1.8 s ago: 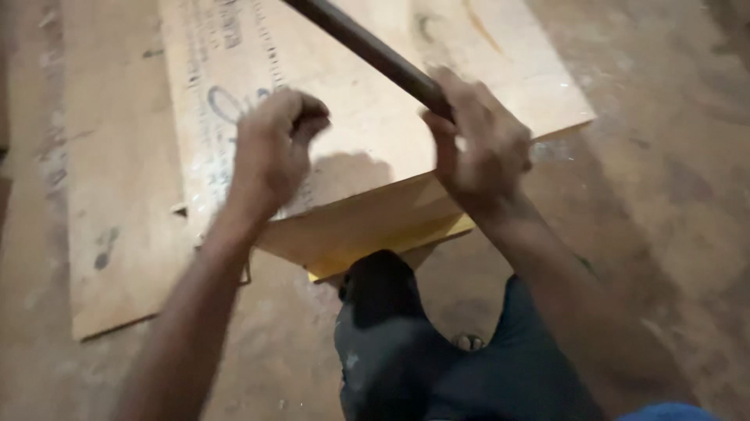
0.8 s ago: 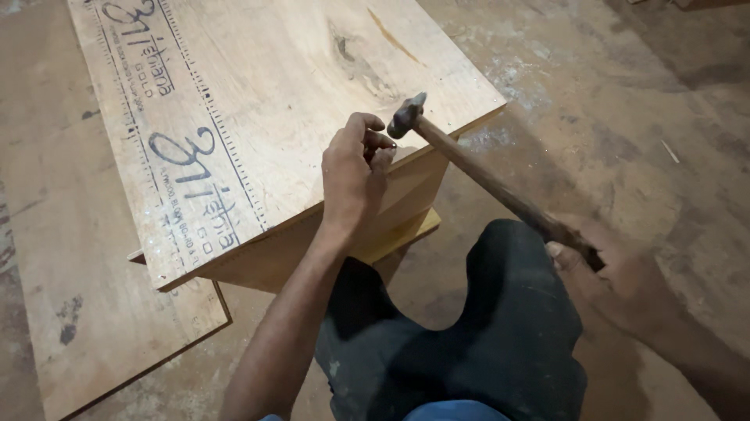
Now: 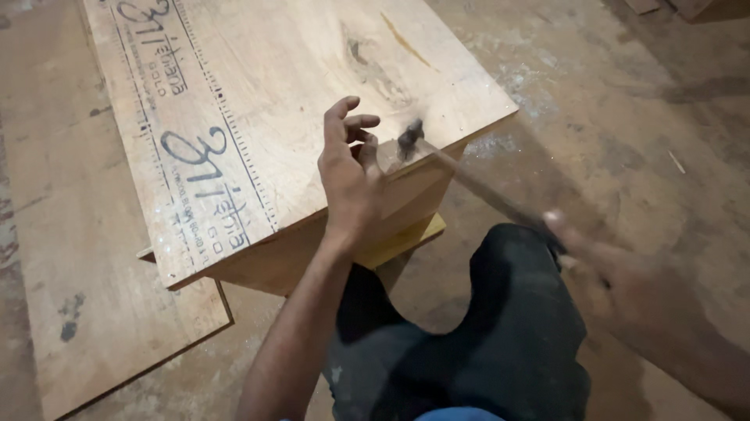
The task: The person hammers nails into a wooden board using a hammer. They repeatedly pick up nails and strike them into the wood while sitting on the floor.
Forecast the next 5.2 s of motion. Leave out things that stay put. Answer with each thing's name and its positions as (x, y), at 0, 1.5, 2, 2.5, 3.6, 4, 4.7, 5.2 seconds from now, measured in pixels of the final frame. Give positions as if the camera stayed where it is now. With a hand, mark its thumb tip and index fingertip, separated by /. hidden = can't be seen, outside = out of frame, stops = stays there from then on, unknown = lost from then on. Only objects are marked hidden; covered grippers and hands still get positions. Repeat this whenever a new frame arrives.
wooden-handled hammer: (492, 196) hidden hidden hidden (281, 140) (285, 128) (463, 136) (470, 174)
left hand: (367, 137)/(355, 97) outside outside outside (286, 359)/(299, 347) (307, 329)/(306, 320) (335, 255)/(338, 243) (334, 180)/(326, 154)

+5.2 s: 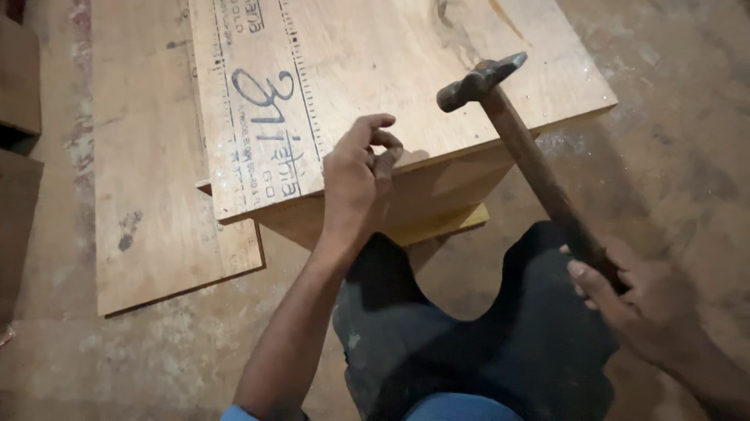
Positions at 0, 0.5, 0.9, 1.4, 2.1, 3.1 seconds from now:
wooden-handled hammer: (533, 170) (516, 186) (520, 181) (706, 252) (485, 177) (605, 130)
left hand: (392, 151)/(389, 122) (387, 155)/(381, 119) (385, 157)/(371, 116) (376, 240)/(376, 227) (330, 177)/(331, 173) (318, 178)/(292, 144)
right hand: (574, 267)/(568, 259) (585, 269)/(589, 216) (588, 271)/(597, 217) (585, 275)/(598, 226) (563, 258)/(555, 203) (539, 252)/(536, 197)

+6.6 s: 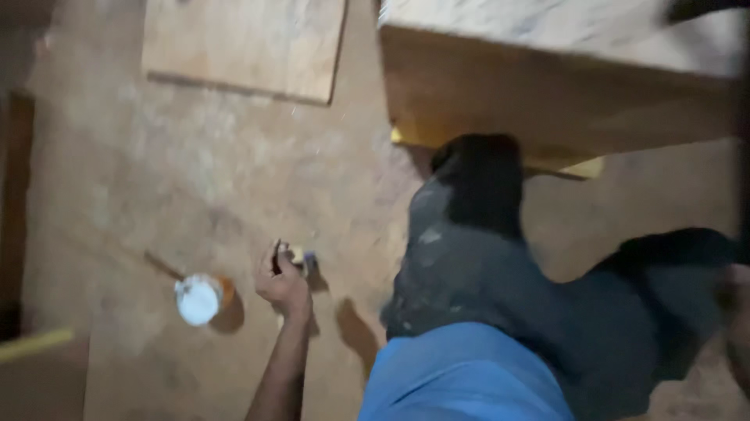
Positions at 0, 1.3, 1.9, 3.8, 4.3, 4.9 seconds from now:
wooden-handled hammer: (742, 117) outside outside hidden hidden outside
long wooden block: hidden hidden hidden (439, 379) (424, 343) (335, 290)
left hand: (281, 251)/(279, 242) (518, 26)/outside (469, 36)/outside outside (439, 398)/(419, 397) (343, 319)/(327, 296)
right hand: (715, 277)/outside outside outside unknown

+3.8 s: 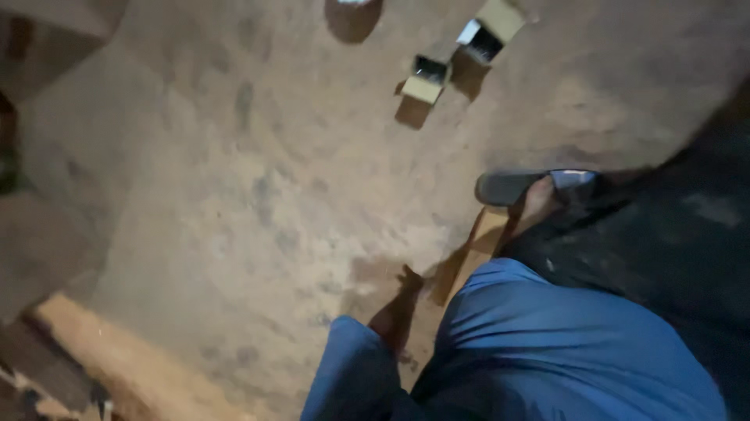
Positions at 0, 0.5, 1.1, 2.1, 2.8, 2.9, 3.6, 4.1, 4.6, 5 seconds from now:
long wooden block: (471, 255) (488, 221) (577, 129) hidden hidden outside hidden hidden outside outside
left hand: (432, 280)/(414, 263) (456, 264)/(438, 247) (536, 166)/(543, 121) unknown

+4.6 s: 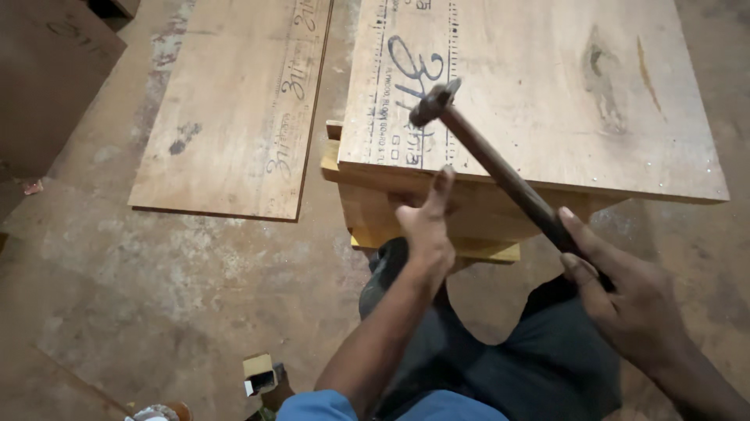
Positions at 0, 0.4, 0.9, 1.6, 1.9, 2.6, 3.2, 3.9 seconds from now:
wooden-handled hammer: (506, 178) (563, 154) (495, 186) (509, 183) (515, 170) (676, 192) (588, 179) (630, 206)
long wooden block: (459, 191) (477, 196) (478, 198) (484, 197) (486, 201) (519, 199) stops
left hand: (447, 172)/(409, 197) (464, 173)/(447, 173) (463, 178)/(453, 183) (466, 174)/(447, 177) (466, 177)/(451, 176) (511, 178)/(473, 182) (508, 180)/(485, 184) (477, 172)/(477, 174)
right hand: (562, 260)/(569, 209) (586, 283)/(584, 237) (579, 276)/(576, 236) (584, 260)/(585, 209) (573, 247)/(569, 193) (625, 299)/(631, 250) (623, 296)/(629, 243) (690, 327)/(712, 284)

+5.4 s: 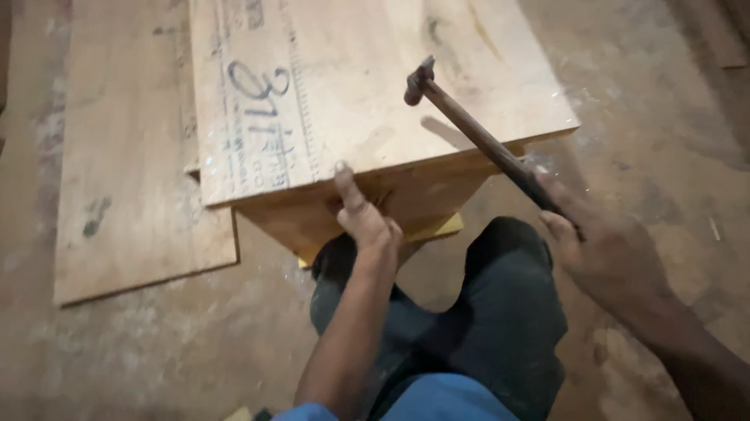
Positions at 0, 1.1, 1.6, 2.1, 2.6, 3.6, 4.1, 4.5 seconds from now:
wooden-handled hammer: (486, 143) (521, 186) (533, 171) (548, 156) outside (580, 145) (642, 145) (645, 143)
long wooden block: (404, 179) (447, 171) (444, 176) (454, 170) (473, 160) (477, 156) (478, 162) (481, 161)
left hand: (341, 170)/(357, 168) (407, 151)/(416, 159) (406, 152)/(410, 158) (423, 151)/(425, 159) (467, 142)/(457, 154) (466, 141)/(462, 151) stops
right hand: (548, 219)/(549, 171) (612, 264)/(610, 231) (597, 251)/(598, 199) (600, 227)/(603, 178) (710, 264)/(731, 219) (628, 234)/(634, 190) (696, 225)/(719, 174) (699, 235)/(719, 189)

